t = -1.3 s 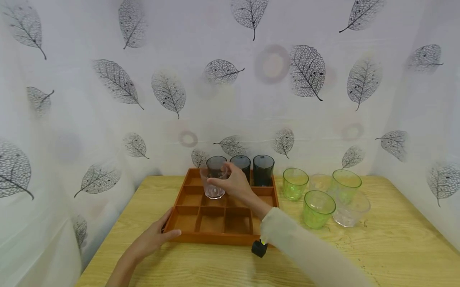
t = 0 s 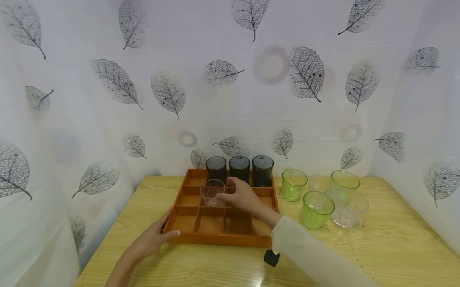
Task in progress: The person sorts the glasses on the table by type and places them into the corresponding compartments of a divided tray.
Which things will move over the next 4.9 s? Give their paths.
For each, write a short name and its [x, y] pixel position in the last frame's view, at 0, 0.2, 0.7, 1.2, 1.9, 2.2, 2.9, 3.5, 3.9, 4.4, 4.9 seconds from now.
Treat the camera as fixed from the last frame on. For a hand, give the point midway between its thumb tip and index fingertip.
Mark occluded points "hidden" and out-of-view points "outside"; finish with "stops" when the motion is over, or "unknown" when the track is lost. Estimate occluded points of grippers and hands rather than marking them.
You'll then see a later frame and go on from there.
right hand: [221, 187] [227, 186] [244, 192] [279, 197] [340, 200] [367, 200] [368, 205] [360, 205] [357, 204] [355, 204] [362, 206]

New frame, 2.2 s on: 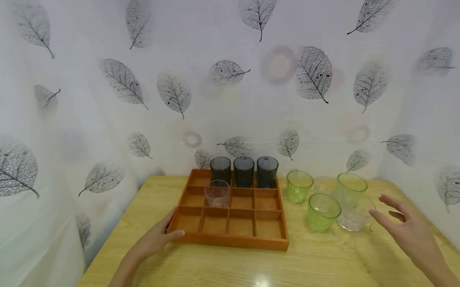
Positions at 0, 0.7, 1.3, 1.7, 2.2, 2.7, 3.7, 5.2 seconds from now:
clear glass: [356, 213] [356, 213] [356, 213] [355, 213] [355, 214] [364, 217] [361, 232] [305, 228]
right hand: [375, 204] [375, 208] [367, 208] [364, 208] [362, 207] [370, 209] [366, 220] [306, 215]

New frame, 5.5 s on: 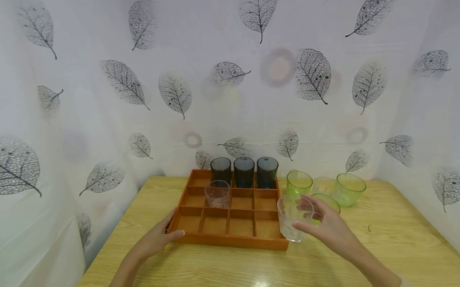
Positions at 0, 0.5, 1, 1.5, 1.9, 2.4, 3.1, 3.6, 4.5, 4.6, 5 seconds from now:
clear glass: [295, 218] [276, 206] [261, 195] [250, 189] [245, 188] [243, 192] stops
right hand: [297, 207] [278, 197] [262, 186] [252, 180] [247, 180] [245, 184] [247, 191] [257, 187] [291, 181] [296, 180] [314, 180]

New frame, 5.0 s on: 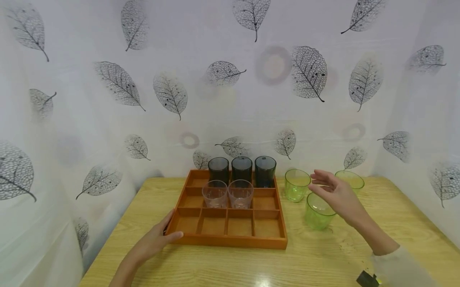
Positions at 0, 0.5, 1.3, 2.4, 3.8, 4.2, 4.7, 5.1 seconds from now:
clear glass: [322, 185] [322, 185] [322, 185] [322, 185] [322, 185] [325, 184] [334, 176] [325, 173]
right hand: [312, 178] [334, 180] [342, 189] [334, 187] [324, 182] [327, 179] [335, 166] [327, 160]

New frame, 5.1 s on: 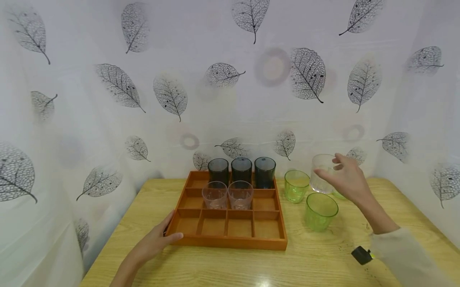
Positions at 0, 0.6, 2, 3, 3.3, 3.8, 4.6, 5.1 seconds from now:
clear glass: [324, 174] [292, 177] [267, 188] [266, 195] stops
right hand: [326, 161] [292, 166] [265, 183] [268, 187] [277, 185] [296, 186] [327, 190] [338, 197]

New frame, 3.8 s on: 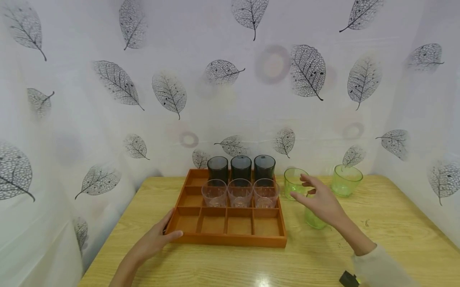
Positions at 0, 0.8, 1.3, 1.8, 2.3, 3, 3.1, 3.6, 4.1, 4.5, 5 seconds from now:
green glass: [316, 218] [316, 218] [316, 218] [316, 218] [320, 209] [319, 209] [319, 209] [322, 209] [313, 209] [299, 211] [282, 213]
right hand: [296, 184] [327, 188] [337, 194] [334, 202] [326, 204] [324, 202] [324, 202] [325, 202] [315, 201] [302, 201] [284, 201]

